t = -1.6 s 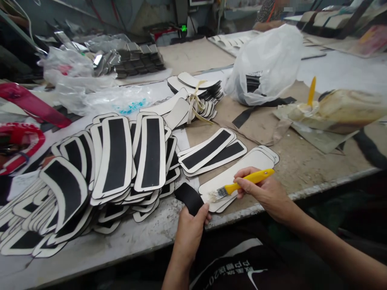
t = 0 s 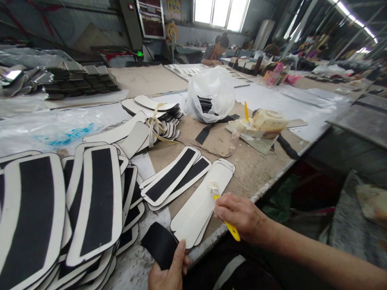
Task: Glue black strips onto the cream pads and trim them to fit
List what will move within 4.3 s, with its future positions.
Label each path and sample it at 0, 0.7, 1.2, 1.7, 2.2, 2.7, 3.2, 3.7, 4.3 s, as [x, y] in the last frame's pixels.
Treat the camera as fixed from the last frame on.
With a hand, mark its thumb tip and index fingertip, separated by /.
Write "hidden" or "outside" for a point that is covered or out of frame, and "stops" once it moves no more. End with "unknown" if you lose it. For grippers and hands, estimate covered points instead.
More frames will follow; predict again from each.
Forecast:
yellow-handled glue brush: [225, 213] [236, 197] [236, 228] [222, 226] [250, 188] [210, 260] [255, 194] [203, 212] [187, 209]
bundle of black strips: [160, 245] [160, 247] [161, 246] [161, 246] [156, 247] [167, 278] outside [152, 241] [151, 236]
black strip: hidden hidden hidden hidden hidden [173, 265] [237, 202] [205, 225] [201, 214]
left hand: [186, 238]/[185, 256] [184, 239]/[181, 246] [185, 237]/[183, 248] [185, 238]/[184, 250] [177, 238]/[178, 245] [196, 275]/[205, 285] [175, 270]/[178, 272] [174, 231]/[173, 231] [172, 231]/[174, 236]
right hand: [222, 213]/[215, 215] [229, 196]/[228, 198] [228, 232]/[220, 230] [213, 233]/[209, 235] [242, 189]/[238, 188] [175, 274]/[189, 272] [235, 192]/[234, 194] [197, 224]/[203, 225] [185, 218]/[189, 218]

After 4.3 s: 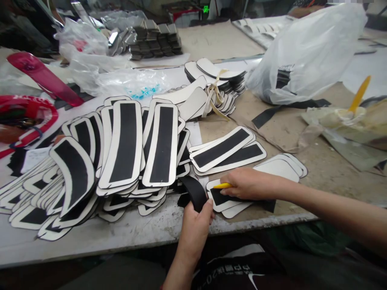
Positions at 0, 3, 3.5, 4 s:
yellow-handled glue brush: [229, 186] [354, 193] [361, 199] [377, 214]
cream pad: [254, 179] [252, 196] [253, 200] [260, 204]
black strip: [243, 197] [244, 192] [246, 195] [254, 198]
right hand: [226, 193]/[228, 195] [310, 172]/[323, 182] [317, 179]/[334, 188] [349, 185]/[343, 189]

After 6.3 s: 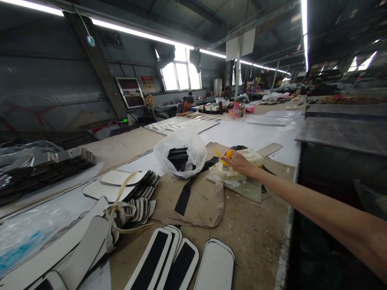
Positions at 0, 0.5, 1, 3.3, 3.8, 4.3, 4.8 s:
yellow-handled glue brush: [228, 156] [231, 166] [258, 178] outside outside hidden hidden
right hand: [220, 156]/[224, 158] [223, 169]/[223, 167] [250, 172]/[248, 175] outside outside unknown

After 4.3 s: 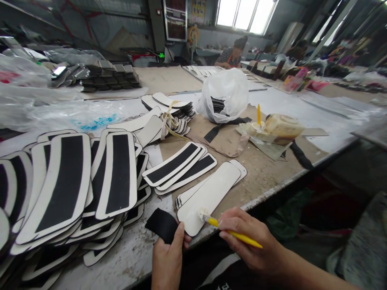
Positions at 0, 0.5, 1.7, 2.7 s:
yellow-handled glue brush: [230, 230] hidden [241, 209] [193, 203]
bundle of black strips: [163, 225] [146, 236] [156, 233] [153, 224]
black strip: hidden hidden [234, 230] [202, 213]
left hand: [184, 220]/[186, 236] [160, 232]/[172, 233] [178, 223]/[177, 227] [173, 220]/[177, 230]

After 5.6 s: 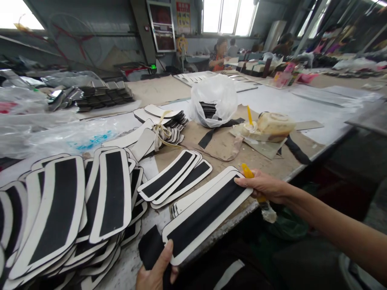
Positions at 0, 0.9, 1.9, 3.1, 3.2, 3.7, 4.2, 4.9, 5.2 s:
yellow-handled glue brush: [258, 192] [222, 157] [212, 194] [278, 119] [274, 115] [257, 120] [280, 130] [206, 201] [224, 187]
bundle of black strips: hidden [137, 226] [164, 226] hidden hidden hidden hidden [161, 228] [161, 227]
cream pad: [207, 216] [182, 181] [169, 174] stops
black strip: [207, 214] [182, 180] [169, 174] stops
right hand: [235, 182]/[247, 185] [201, 149]/[212, 153] [209, 187]/[211, 190] [273, 117]/[273, 118] [270, 114]/[270, 115] [252, 122]/[251, 123] [274, 127]/[273, 129] [207, 194]/[209, 193] [221, 185]/[222, 187]

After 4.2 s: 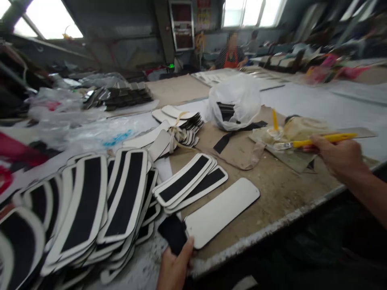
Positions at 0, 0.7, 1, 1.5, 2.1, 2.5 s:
yellow-handled glue brush: [314, 142] [221, 219] [242, 206] [266, 198] [261, 216] [226, 242]
right hand: [308, 138]/[305, 140] [222, 211]/[224, 209] [238, 203]/[240, 204] [262, 198]/[258, 195] [257, 224]/[244, 217] [224, 241]/[221, 242]

